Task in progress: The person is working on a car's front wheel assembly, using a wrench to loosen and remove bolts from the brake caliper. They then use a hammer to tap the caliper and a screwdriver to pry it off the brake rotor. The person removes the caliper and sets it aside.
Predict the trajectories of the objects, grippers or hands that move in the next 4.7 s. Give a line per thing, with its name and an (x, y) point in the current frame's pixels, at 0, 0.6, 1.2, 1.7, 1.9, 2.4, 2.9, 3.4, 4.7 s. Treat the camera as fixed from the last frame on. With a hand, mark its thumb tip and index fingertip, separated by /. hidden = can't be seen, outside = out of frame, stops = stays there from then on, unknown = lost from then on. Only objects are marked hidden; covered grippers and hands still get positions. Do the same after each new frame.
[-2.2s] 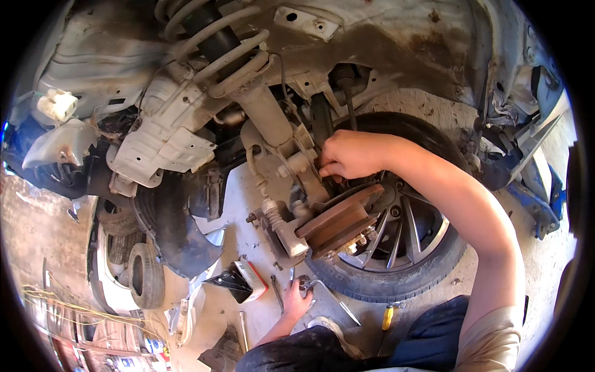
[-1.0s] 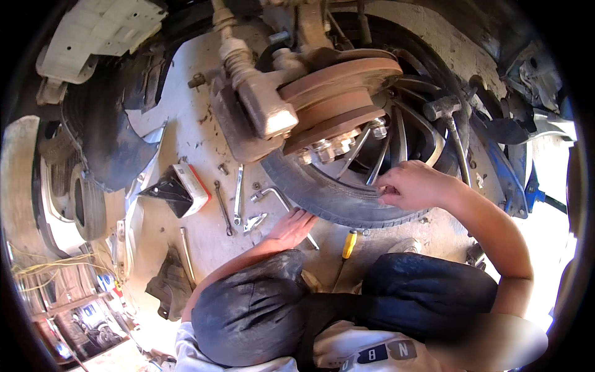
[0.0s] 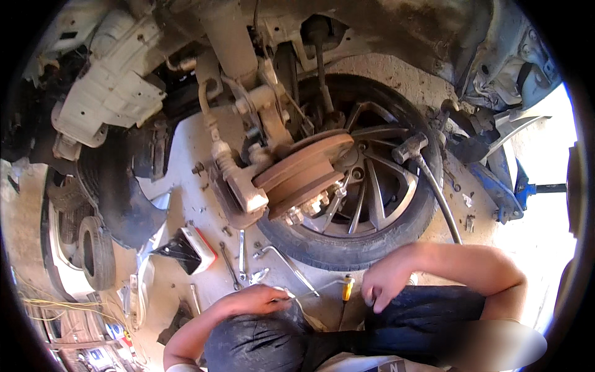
long offset ring wrench: (318, 287) (343, 163) (351, 28) (306, 57) (295, 57) (276, 48) (345, 90) (274, 61) (272, 58)
left hand: (287, 306)/(283, 303) (197, 164)/(231, 168) (224, 135)/(217, 122) (244, 141)/(237, 136) (245, 143)/(235, 139) (241, 147)/(231, 144) (238, 148)/(228, 144) (243, 144)/(234, 143) (246, 142)/(235, 142)
right hand: (377, 311)/(379, 305) (373, 151)/(376, 140) (332, 31)/(330, 53) (294, 70)/(300, 84) (285, 61)/(291, 76) (273, 59)/(279, 68) (334, 97)/(338, 88) (262, 56)/(271, 66) (261, 52)/(269, 63)

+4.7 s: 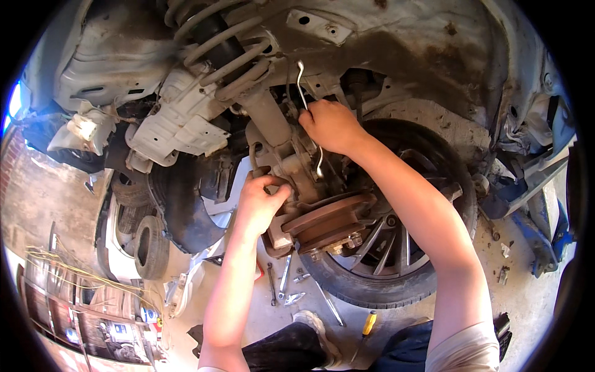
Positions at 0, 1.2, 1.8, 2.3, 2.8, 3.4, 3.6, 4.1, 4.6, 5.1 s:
long offset ring wrench: (311, 119) (313, 118) (310, 117) (350, 136) (316, 121) (366, 191) (343, 126) (315, 119) (363, 194) (323, 116)
right hand: (303, 112)/(312, 119) (304, 111)/(312, 120) (303, 116)/(312, 123) (339, 145)/(344, 143) (308, 107)/(316, 118) (350, 187)/(356, 182) (332, 126)/(338, 131) (305, 106)/(314, 120) (348, 191)/(353, 184) (314, 107)/(321, 123)

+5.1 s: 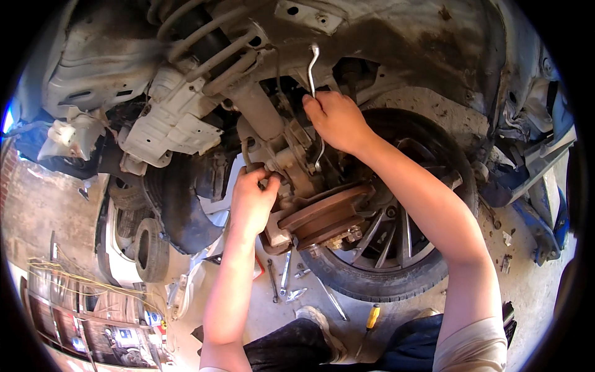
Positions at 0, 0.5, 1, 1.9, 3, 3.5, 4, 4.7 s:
long offset ring wrench: (316, 107) (305, 114) (333, 125) (334, 164) (305, 108) (304, 107) (356, 206) (338, 130)
left hand: (276, 178)/(271, 173) (273, 178)/(267, 175) (279, 178)/(275, 176) (273, 182)/(271, 178) (273, 187)/(280, 130) (275, 184)/(303, 141) stops
right hand: (307, 98)/(315, 114) (299, 128)/(308, 130) (323, 127)/(331, 127) (315, 167)/(320, 160) (294, 105)/(305, 115) (296, 103)/(305, 114) (341, 204)/(345, 196) (321, 140)/(330, 138)

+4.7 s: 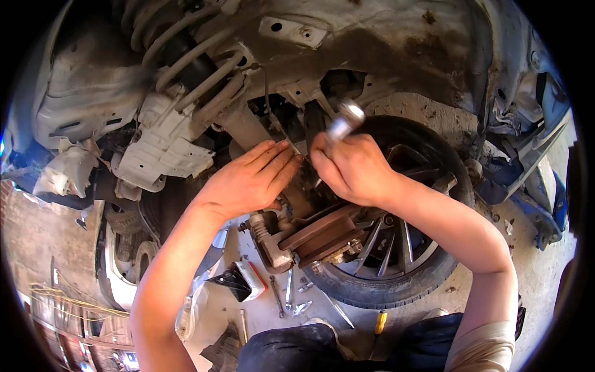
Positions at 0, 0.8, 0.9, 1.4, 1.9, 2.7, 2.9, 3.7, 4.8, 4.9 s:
long offset ring wrench: (330, 147) (348, 200) (354, 212) (306, 130) (294, 127) (325, 131) (309, 121) (354, 165) (358, 214) (358, 212)
right hand: (314, 159)/(323, 156) (329, 199)/(334, 192) (340, 205)/(342, 201) (300, 133)/(310, 137) (285, 117)/(297, 127) (314, 137)/(319, 138) (299, 117)/(311, 126) (338, 167)/(342, 165) (342, 207)/(346, 204) (344, 206)/(348, 203)

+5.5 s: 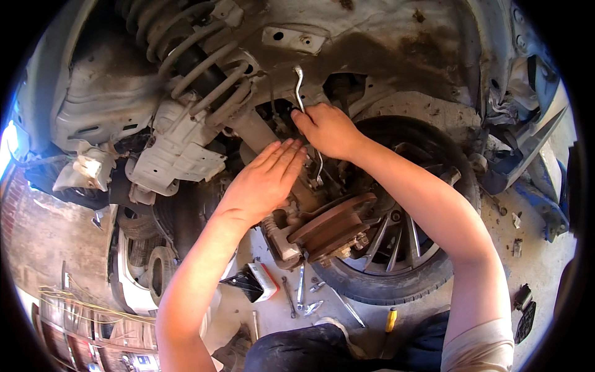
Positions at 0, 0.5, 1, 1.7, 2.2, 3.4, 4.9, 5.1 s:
long offset ring wrench: (309, 125) (353, 196) (340, 145) (339, 168) (339, 171) (361, 273) (345, 269) (345, 269)
long-handled steel hammer: (451, 179) (451, 179) (451, 179) (451, 179) (451, 179) (451, 179) (456, 227) (457, 237)
left hand: (283, 201)/(303, 150) (283, 198)/(302, 148) (285, 203)/(302, 146) (285, 200)/(259, 161) (269, 194)/(251, 178) (314, 301)/(307, 295) (300, 302)/(297, 302) (327, 303)/(323, 300)
right hand: (295, 115)/(307, 130) (337, 189)/(341, 185) (317, 145)/(325, 150) (311, 183)/(332, 187) (312, 185)/(324, 190) (359, 275)/(356, 264) (476, 196)/(475, 171) (475, 200)/(476, 172)

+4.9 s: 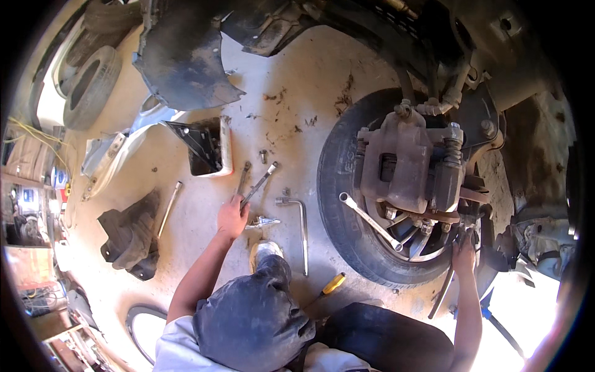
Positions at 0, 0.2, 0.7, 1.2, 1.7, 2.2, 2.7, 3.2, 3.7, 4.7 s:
yellow-handled screwdriver: (322, 294) (322, 294) (321, 291) (270, 220) (302, 85) (355, 101) (354, 106) hidden hidden hidden
long-handled steel hammer: (457, 260) (454, 269) (455, 260) (459, 259) (474, 280) (511, 300) (542, 286) (168, 4) outside hidden
short silver ratchet wrench: (257, 188) (267, 196) stops
left hand: (247, 205)/(243, 201) (281, 226)/(279, 220) (333, 283)/(339, 282) (271, 229)/(274, 214) (186, 97)/(213, 64) (273, 95)/(289, 75) (294, 104)/(292, 84) (355, 128)/(350, 111) (358, 125)/(351, 115) (341, 123)/(337, 110)
right hand: (456, 245)/(469, 231) (455, 247)/(469, 232) (452, 245)/(465, 236) (454, 243)/(463, 240) (465, 275)/(473, 267) (501, 288)/(515, 277) (521, 279)/(536, 258) (200, 110)/(200, 45) (170, 82)/(174, 46) (174, 61)/(200, 12)

